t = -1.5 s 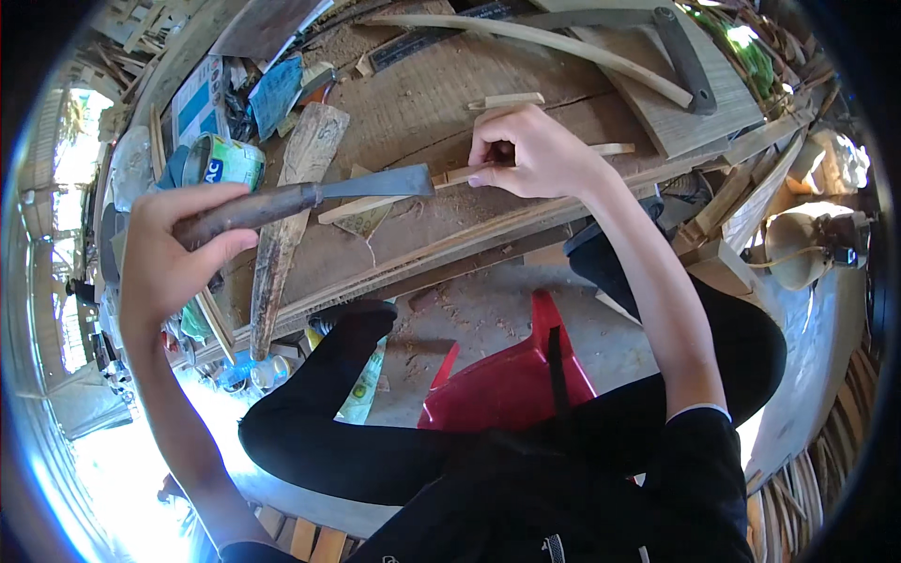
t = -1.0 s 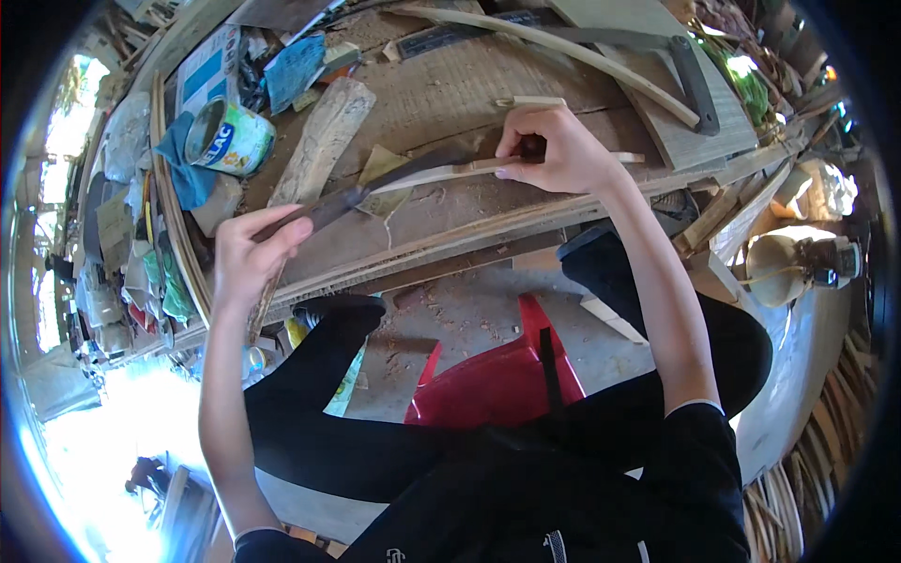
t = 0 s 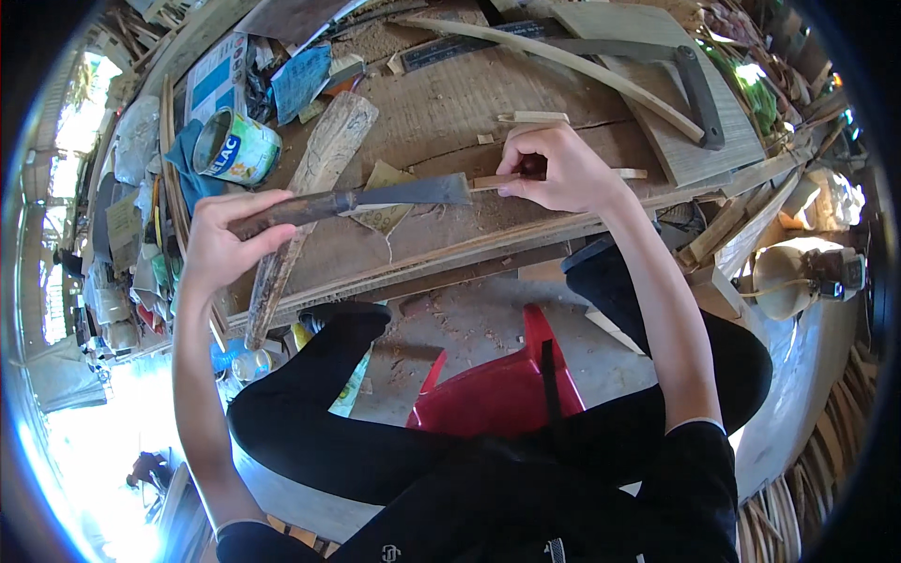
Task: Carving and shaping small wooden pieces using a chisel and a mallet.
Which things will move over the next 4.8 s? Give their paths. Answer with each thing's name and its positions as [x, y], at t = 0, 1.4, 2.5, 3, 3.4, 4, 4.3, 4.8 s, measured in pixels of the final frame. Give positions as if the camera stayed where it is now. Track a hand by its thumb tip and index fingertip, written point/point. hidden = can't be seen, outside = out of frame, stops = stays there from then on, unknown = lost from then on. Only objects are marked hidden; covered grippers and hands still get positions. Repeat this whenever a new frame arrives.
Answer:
wooden-handled chisel: [346, 201] [324, 200] [298, 226] [304, 225] [305, 221] [286, 224] [293, 201] [304, 234]
thin notched wooden strip: [493, 182] [486, 187] [474, 192] [467, 194] [474, 185] [474, 190] [490, 191] [494, 186]
left hand: [287, 233]/[286, 192] [285, 236]/[275, 207] [280, 263]/[262, 232] [286, 259]/[270, 228] [288, 253]/[272, 225] [262, 258]/[245, 223] [233, 225]/[219, 191] [249, 271]/[244, 259]
right hand: [506, 191]/[512, 179] [514, 195]/[520, 179] [476, 176]/[483, 175] [479, 191]/[486, 189] [488, 167]/[495, 170] [512, 198]/[509, 174] [569, 195]/[571, 167] [559, 188]/[565, 181]

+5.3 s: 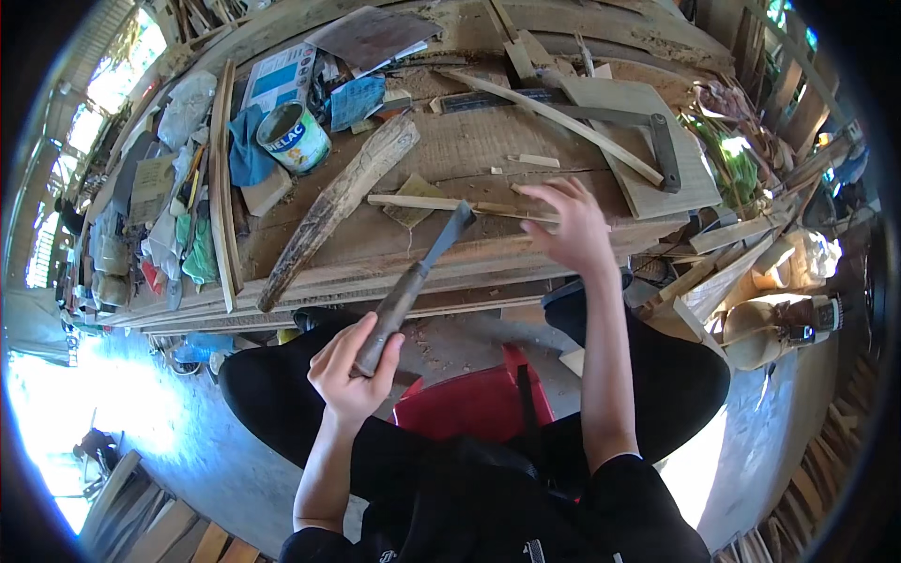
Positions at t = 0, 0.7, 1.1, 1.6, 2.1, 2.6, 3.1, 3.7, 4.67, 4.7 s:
wooden-handled chisel: [415, 279] [397, 171] [454, 134] [446, 129] [451, 140] [425, 143] [466, 151] [448, 142] [388, 167] [382, 172]
rough wooden club mallet: [335, 204] [335, 204] [335, 204] [335, 204] [335, 204] [335, 204] [350, 194] [253, 100] [272, 95] [267, 95]
left hand: [391, 336]/[368, 312] [397, 126]/[387, 143] [476, 99]/[462, 115] [450, 84]/[433, 109] [454, 95]/[437, 117] [429, 104]/[416, 127] [378, 196]/[344, 165] [305, 147]/[269, 113] [319, 142]/[270, 107] [318, 144]/[271, 115]
right hand: [535, 221]/[531, 192] [511, 217]/[508, 204] [508, 217]/[505, 203] [509, 216]/[506, 204] [509, 218]/[506, 204] [500, 205]/[501, 190] [434, 178]/[439, 177] [428, 174]/[430, 168] [388, 189]/[420, 207] [385, 192]/[418, 206]

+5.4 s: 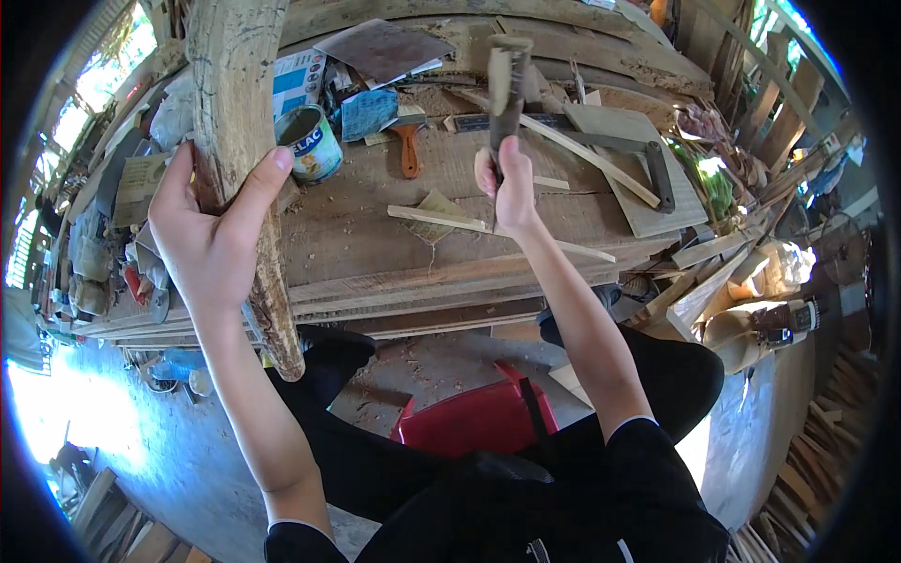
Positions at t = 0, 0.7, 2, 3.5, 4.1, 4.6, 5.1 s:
wooden-handled chisel: [503, 138] [486, 154] [491, 148] hidden [434, 147] [397, 175] [395, 210]
rough wooden club mallet: [237, 155] [302, 130] [243, 161] [344, 234] [338, 269] [335, 217] [332, 222]
left hand: [280, 148]/[244, 132] [355, 126]/[314, 99] [280, 203]/[253, 164] [392, 218]/[350, 202] [366, 235]/[345, 235] [360, 216]/[338, 190] [382, 193]/[387, 190]
right hand: [508, 137]/[495, 185] [494, 161]/[478, 201] [490, 158]/[478, 198] [472, 140]/[480, 176] [447, 160]/[468, 181] [413, 193]/[440, 210] [432, 236]/[446, 219]

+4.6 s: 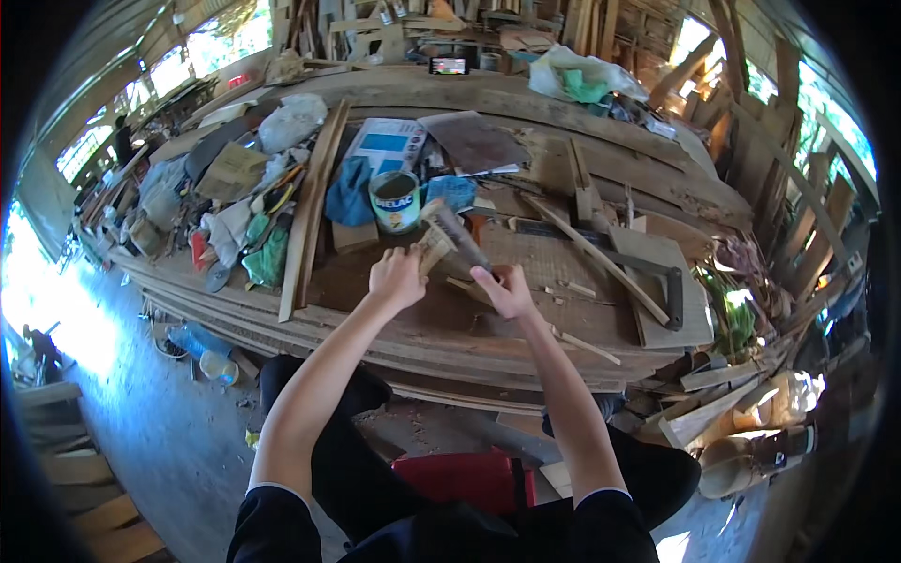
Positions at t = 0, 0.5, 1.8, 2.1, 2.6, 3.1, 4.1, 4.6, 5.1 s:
wooden-handled chisel: [470, 253] [462, 279] [453, 269] [437, 233] [428, 247] [454, 284] [383, 268] stops
thin notched wooden strip: [535, 321] [535, 321] [533, 320] [546, 316] [565, 321] stops
small olive-brown sandpaper piece: [484, 298] [484, 298] [484, 298] [484, 298] [484, 298] [484, 298] [472, 300] [491, 333] [482, 360]
left hand: [427, 278]/[416, 250] [456, 263]/[460, 262] [441, 252]/[442, 253] [396, 220]/[409, 222] [376, 223]/[362, 222] [433, 275]/[415, 254] [452, 309]/[459, 270] [485, 338]/[489, 311] [496, 376]/[497, 347]
right hand: [477, 272]/[493, 292] [483, 309]/[496, 299] [526, 320]/[523, 317] [543, 320]/[549, 318] [524, 489]/[492, 477] [653, 433]/[520, 526] [485, 316]/[479, 308] [499, 343]/[496, 332] [492, 358]/[486, 363]

